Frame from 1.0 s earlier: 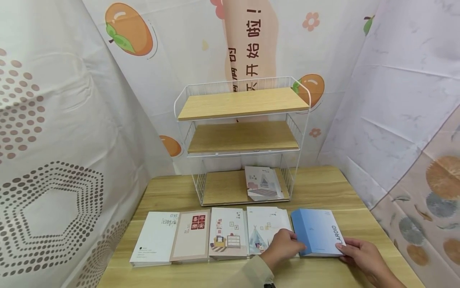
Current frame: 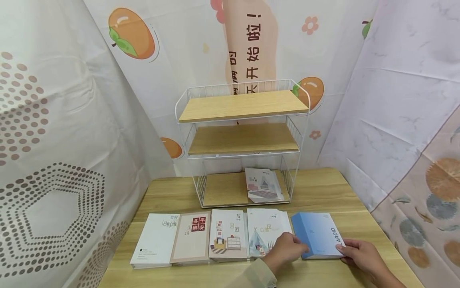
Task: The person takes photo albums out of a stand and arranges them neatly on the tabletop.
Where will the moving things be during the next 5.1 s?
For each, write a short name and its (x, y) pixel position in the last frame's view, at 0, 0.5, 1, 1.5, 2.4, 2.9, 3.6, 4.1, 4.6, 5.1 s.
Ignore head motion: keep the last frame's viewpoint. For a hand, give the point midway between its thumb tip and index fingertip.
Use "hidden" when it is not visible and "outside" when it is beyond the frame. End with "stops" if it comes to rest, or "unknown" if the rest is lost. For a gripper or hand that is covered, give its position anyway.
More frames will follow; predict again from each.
blue photo album: (318, 234) (315, 232) (310, 230) stops
left hand: (306, 252) (306, 253) (305, 251) (308, 253) (292, 237) (270, 217) (257, 200) (253, 196) stops
right hand: (340, 247) (338, 249) (336, 250) (335, 249) (326, 235) (305, 216) (286, 202) (276, 197) stops

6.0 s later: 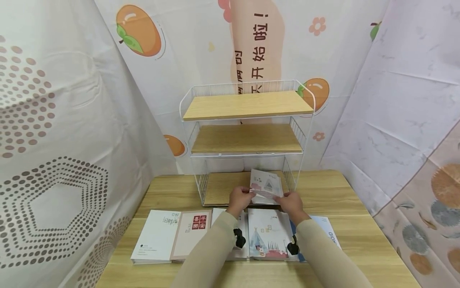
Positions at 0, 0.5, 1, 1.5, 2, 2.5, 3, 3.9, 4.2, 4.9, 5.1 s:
white photo album with pink rug illustration: (266, 186) (266, 188) (264, 191) (265, 195) (268, 203) (272, 210) (286, 219) (316, 230) (324, 232) (332, 234) (336, 234)
left hand: (252, 193) (250, 199) (248, 201) (249, 204) (250, 215) (256, 223) (270, 233) (304, 245) (313, 248) (324, 249) (332, 250)
right hand: (279, 198) (277, 201) (276, 202) (278, 206) (280, 217) (288, 225) (303, 234) (336, 248) (345, 251) (356, 253) (361, 254)

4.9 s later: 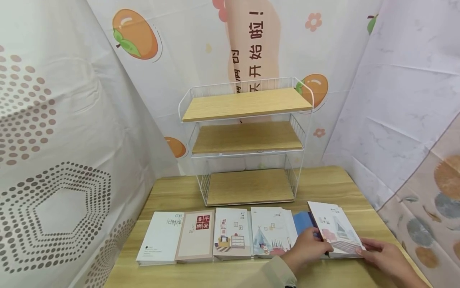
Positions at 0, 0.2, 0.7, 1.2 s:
white photo album with pink rug illustration: (335, 229) (339, 229) (349, 228) (353, 225)
left hand: (328, 244) (335, 245) (352, 249) (353, 244)
right hand: (360, 248) (365, 248) (381, 246) (389, 245)

